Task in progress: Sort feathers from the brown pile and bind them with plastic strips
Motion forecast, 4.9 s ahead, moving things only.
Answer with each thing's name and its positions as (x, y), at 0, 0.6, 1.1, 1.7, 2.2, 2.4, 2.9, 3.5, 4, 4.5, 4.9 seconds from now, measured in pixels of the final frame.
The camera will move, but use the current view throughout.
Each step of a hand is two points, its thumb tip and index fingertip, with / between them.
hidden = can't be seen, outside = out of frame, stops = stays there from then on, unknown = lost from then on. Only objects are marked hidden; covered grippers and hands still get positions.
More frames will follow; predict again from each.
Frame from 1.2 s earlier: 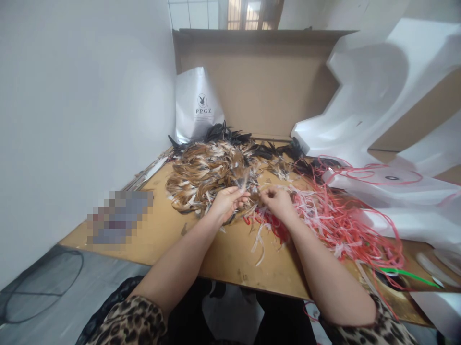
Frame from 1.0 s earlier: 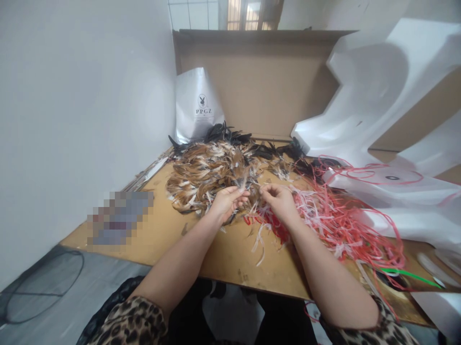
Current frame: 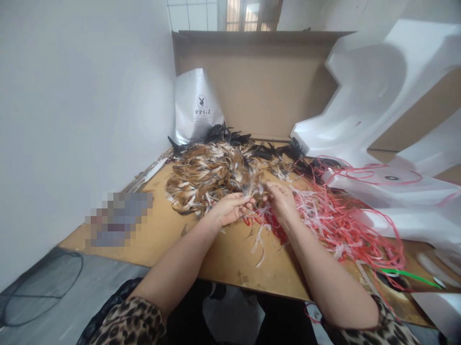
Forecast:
bunch of brown feathers: (251, 183) (250, 182) (250, 182) (254, 186) (239, 176) (239, 175) (248, 182) (253, 183) (245, 180) (250, 183) (235, 170)
left hand: (250, 199)/(252, 199) (249, 199)/(252, 197) (251, 198)/(252, 200) (254, 200)/(253, 205) (241, 188)/(243, 189) (241, 188)/(242, 189) (248, 198)/(251, 196) (252, 195)/(252, 198) (249, 195)/(251, 197) (252, 198)/(253, 202) (236, 183)/(237, 184)
right hand: (267, 185)/(264, 188) (257, 193)/(257, 196) (259, 191)/(259, 195) (256, 193)/(256, 196) (251, 213)/(252, 214) (252, 209)/(253, 211) (256, 194)/(256, 196) (256, 192)/(256, 197) (255, 193)/(257, 196) (254, 194)/(253, 196) (251, 202)/(249, 200)

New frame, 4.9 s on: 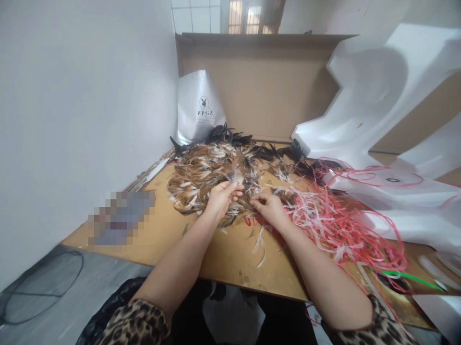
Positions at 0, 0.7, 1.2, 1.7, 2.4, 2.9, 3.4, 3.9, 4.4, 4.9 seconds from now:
bunch of brown feathers: (237, 171) (246, 179) (250, 183) (250, 183) (238, 172) (238, 174) (247, 181) stops
left hand: (238, 184)/(239, 185) (247, 192)/(249, 194) (252, 199)/(253, 199) (252, 198)/(253, 200) (241, 185)/(242, 187) (241, 186)/(243, 188) (250, 197)/(254, 197) stops
right hand: (252, 202)/(251, 201) (261, 191)/(261, 194) (260, 190)/(260, 193) (255, 194)/(258, 197) (251, 203)/(251, 203) (255, 198)/(257, 201) (257, 193)/(260, 196) stops

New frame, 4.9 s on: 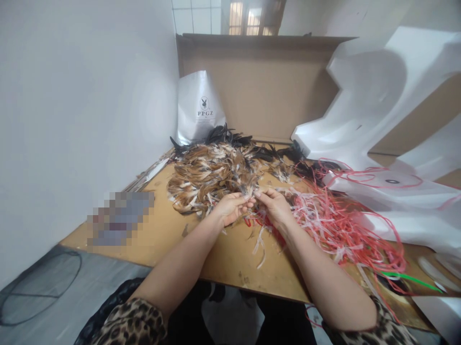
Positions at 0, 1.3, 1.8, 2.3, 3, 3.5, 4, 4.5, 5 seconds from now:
bunch of brown feathers: (249, 182) (250, 184) (238, 173) (237, 174) (241, 176) (244, 178) (244, 179) (249, 184) (251, 186)
left hand: (250, 199)/(252, 198) (254, 201)/(256, 202) (242, 186)/(244, 188) (241, 186)/(242, 188) (244, 189)/(246, 188) (247, 192)/(247, 192) (247, 193)/(249, 194) (251, 199)/(253, 201) (253, 200)/(253, 204)
right hand: (257, 194)/(258, 195) (256, 196)/(257, 197) (261, 196)/(260, 197) (262, 197)/(260, 197) (267, 193)/(266, 192) (260, 193)/(258, 191) stops

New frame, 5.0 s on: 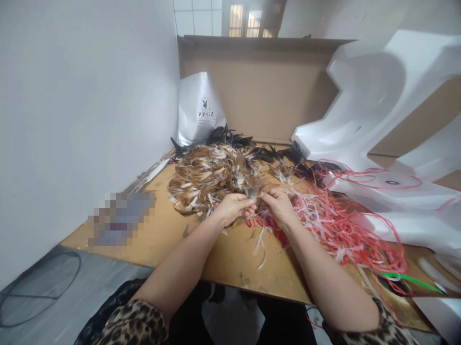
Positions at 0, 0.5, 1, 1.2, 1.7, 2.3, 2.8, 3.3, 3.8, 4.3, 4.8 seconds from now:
bunch of brown feathers: (252, 187) (240, 177) (238, 176) (239, 178) (249, 183) (246, 182) (250, 183) (257, 187) (256, 190) (256, 187) (250, 183)
left hand: (254, 201)/(254, 205) (245, 191)/(246, 194) (244, 190)/(245, 193) (244, 191)/(246, 193) (252, 199)/(255, 199) (250, 197)/(253, 196) (254, 199)/(255, 201) (257, 200)/(257, 202) (255, 200)/(256, 206) (257, 200)/(258, 206) (252, 196)/(254, 203)
right hand: (261, 193)/(262, 197) (262, 196)/(256, 189) (263, 199)/(263, 200) (264, 193)/(262, 194) (256, 194)/(256, 196) (258, 195)/(259, 196) (257, 195)/(258, 196) (259, 198)/(258, 200) (257, 199)/(259, 204) (257, 197)/(260, 202) (259, 195)/(260, 189)

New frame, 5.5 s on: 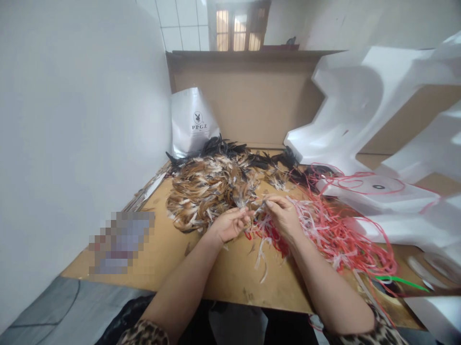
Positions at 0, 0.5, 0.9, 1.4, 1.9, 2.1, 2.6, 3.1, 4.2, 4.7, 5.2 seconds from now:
right hand: (267, 204)/(267, 203) (261, 204)/(259, 203) (256, 207)/(258, 212) (254, 209)/(256, 212) (256, 207)/(255, 209) (259, 206)/(257, 206) (257, 211)/(257, 211) (261, 208)/(260, 209) (272, 210)/(271, 209) (272, 208)/(270, 208) (255, 210)/(254, 213)

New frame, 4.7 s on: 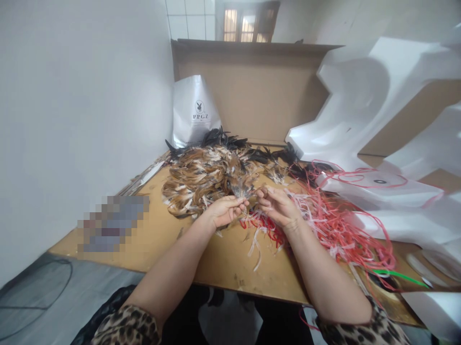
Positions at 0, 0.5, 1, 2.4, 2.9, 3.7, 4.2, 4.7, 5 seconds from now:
bunch of brown feathers: (241, 187) (242, 184) (243, 185) (234, 178) (234, 177) (243, 186) (243, 187) (244, 185) (241, 182)
left hand: (243, 202)/(246, 201) (245, 198)/(248, 199) (246, 199)/(248, 201) (238, 191)/(241, 192) (237, 190)/(240, 192) (246, 201)/(249, 201) (247, 201)/(249, 202) (245, 200)/(249, 201) (242, 196)/(245, 196)
right hand: (268, 192)/(266, 193) (250, 195)/(250, 199) (251, 194)/(251, 196) (258, 200)/(255, 199) (258, 199)/(258, 202) (262, 189)/(260, 189) (261, 190)/(262, 190) (260, 191)/(261, 191) (259, 189)/(256, 190)

